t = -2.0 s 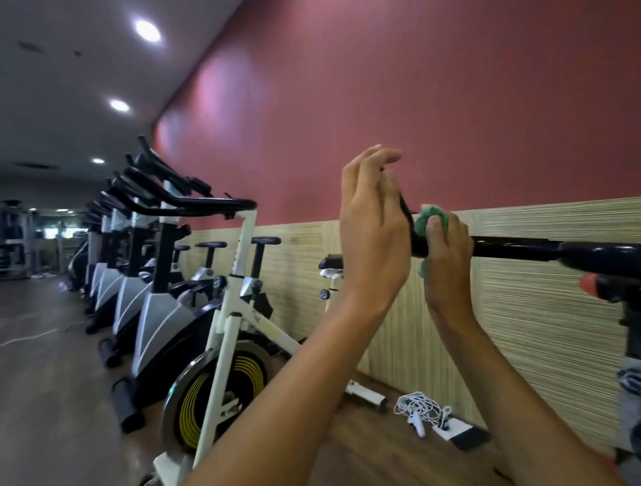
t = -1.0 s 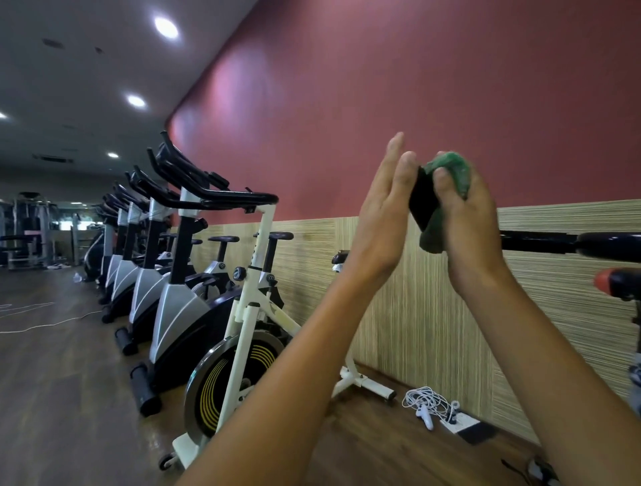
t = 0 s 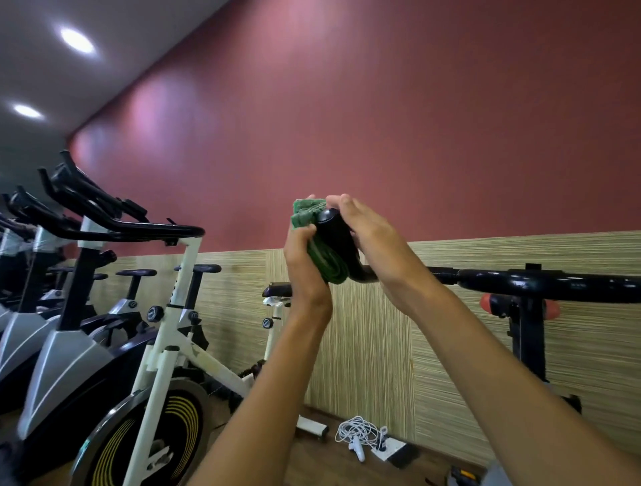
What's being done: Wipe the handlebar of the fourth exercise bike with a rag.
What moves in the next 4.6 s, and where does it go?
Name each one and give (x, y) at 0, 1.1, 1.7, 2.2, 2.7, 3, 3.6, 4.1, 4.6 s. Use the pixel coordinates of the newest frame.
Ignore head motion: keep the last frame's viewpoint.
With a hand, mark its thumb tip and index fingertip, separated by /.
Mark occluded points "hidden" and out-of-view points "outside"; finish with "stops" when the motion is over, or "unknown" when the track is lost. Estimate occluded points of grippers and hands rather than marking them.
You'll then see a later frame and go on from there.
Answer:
green checkered rag: (317, 238) hidden hidden (374, 270) (356, 268) (341, 265) (328, 233) (326, 162) (316, 175)
right hand: (339, 196)/(314, 202) (454, 274)/(456, 276) (456, 275)/(459, 283) (457, 227)/(475, 246) (535, 259)/(549, 296) (532, 259)/(550, 307) (492, 253)/(480, 256) (311, 156)/(327, 176) (326, 162)/(322, 176)

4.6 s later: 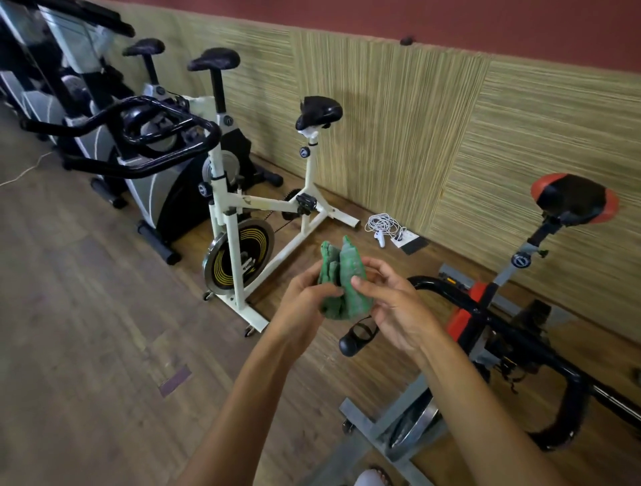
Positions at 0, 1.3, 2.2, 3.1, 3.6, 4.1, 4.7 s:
green checkered rag: (343, 280) (324, 286) (406, 335) (407, 301) (407, 298) (434, 273) (373, 309)
left hand: (341, 291)/(351, 264) (300, 295)/(307, 278) (384, 282)/(388, 282) (395, 286)/(394, 287) (395, 287)/(397, 286) (384, 265)/(396, 294) (366, 258)/(379, 279)
right hand: (353, 287)/(350, 263) (337, 277)/(332, 270) (405, 328)/(415, 318) (397, 291)/(394, 293) (392, 282)/(401, 284) (411, 267)/(424, 264) (359, 304)/(364, 292)

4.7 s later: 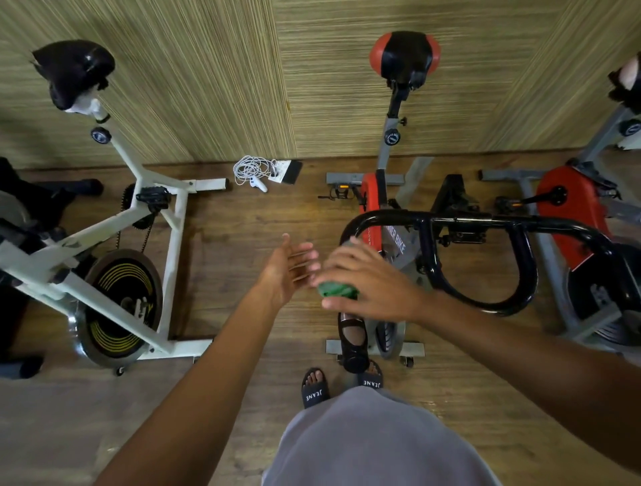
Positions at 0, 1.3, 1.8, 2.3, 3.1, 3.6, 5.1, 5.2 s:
green checkered rag: (339, 291) (338, 302) (366, 266) (408, 230) (421, 258) (465, 297) (496, 213) (507, 213)
left hand: (287, 237)/(315, 249) (334, 221)/(348, 241) (354, 206)/(360, 228) (397, 194)/(374, 218) (388, 199)/(371, 217) (389, 197)/(370, 206) (387, 195)/(373, 217) (386, 195)/(374, 218)
right hand: (325, 299)/(315, 277) (314, 313)/(327, 281) (345, 279)/(348, 263) (403, 242)/(428, 202) (416, 269)/(433, 234) (478, 296)/(480, 272) (494, 225)/(496, 196) (509, 223)/(518, 191)

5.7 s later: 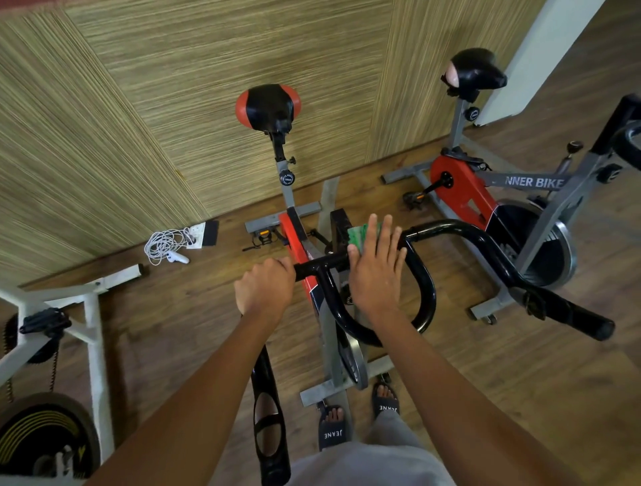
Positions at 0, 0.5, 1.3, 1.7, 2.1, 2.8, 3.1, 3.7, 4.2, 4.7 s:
green checkered rag: (359, 236) (369, 224) (492, 267) (526, 292) (547, 300) hidden hidden (466, 214) (483, 243) (491, 259)
left hand: (275, 255)/(276, 280) (276, 256)/(278, 281) (426, 237)/(409, 227) (424, 237)/(406, 232) (424, 238)/(406, 231) (408, 219)/(401, 208) (348, 224)/(338, 226) (361, 221)/(347, 227) (360, 223)/(344, 227) (360, 225)/(340, 225)
right hand: (358, 244)/(382, 216) (375, 237)/(383, 210) (490, 236)/(488, 238) (519, 275)/(516, 279) (534, 287)/(535, 300) (424, 210)/(424, 214) (406, 216)/(407, 224) (464, 229)/(469, 201) (493, 268)/(509, 232) (497, 270)/(508, 246)

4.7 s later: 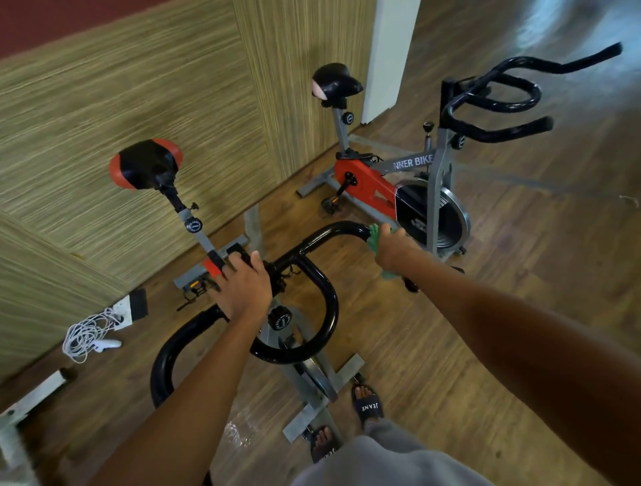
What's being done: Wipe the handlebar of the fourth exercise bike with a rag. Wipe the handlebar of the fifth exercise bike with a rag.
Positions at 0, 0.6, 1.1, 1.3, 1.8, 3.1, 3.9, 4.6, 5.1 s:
green checkered rag: (377, 246) (447, 188) (556, 93) (568, 76) (590, 58) (516, 148) (509, 134) (445, 125) (442, 125)
left hand: (252, 255)/(236, 260) (405, 194)/(409, 196) (495, 112)/(499, 113) (511, 83)/(516, 85) (570, 54)/(575, 60) (558, 115)/(562, 123) (537, 127)/(542, 132) (537, 126)/(537, 120) (536, 128)/(535, 118)
right hand: (382, 253)/(386, 230) (434, 193)/(445, 169) (548, 87)/(544, 81) (554, 60)/(553, 63) (587, 50)/(584, 49) (536, 141)/(543, 147) (529, 122)/(528, 140) (450, 123)/(444, 137) (446, 127)/(447, 135)

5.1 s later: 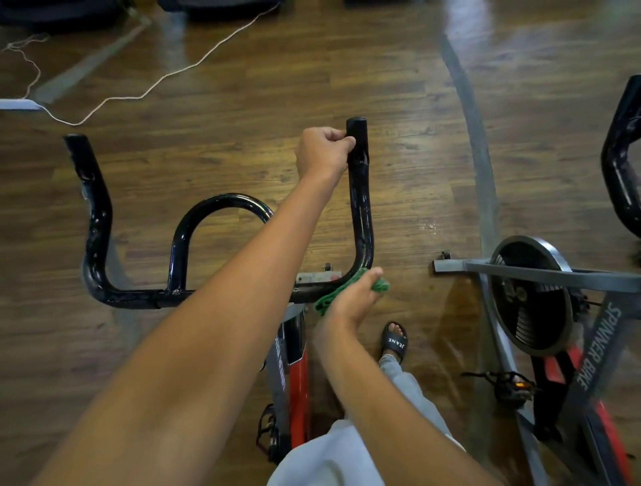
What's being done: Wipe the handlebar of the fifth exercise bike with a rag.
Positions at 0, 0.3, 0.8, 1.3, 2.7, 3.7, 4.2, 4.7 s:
green checkered rag: (350, 289) (370, 200) (386, 132) (316, 166) (345, 203) (343, 171) (355, 147) (365, 188)
left hand: (350, 142)/(351, 140) (350, 147)/(353, 148) (349, 102)/(349, 116) (317, 134)/(343, 133) (356, 189)/(360, 206) (369, 158)/(341, 168) (379, 139)/(327, 138) (386, 194)/(343, 185)
right hand: (370, 269)/(358, 270) (376, 166)/(368, 178) (382, 94)/(366, 107) (327, 130)/(334, 102) (360, 115)/(354, 120) (357, 117)/(355, 117) (373, 94)/(360, 118) (369, 102)/(364, 118)

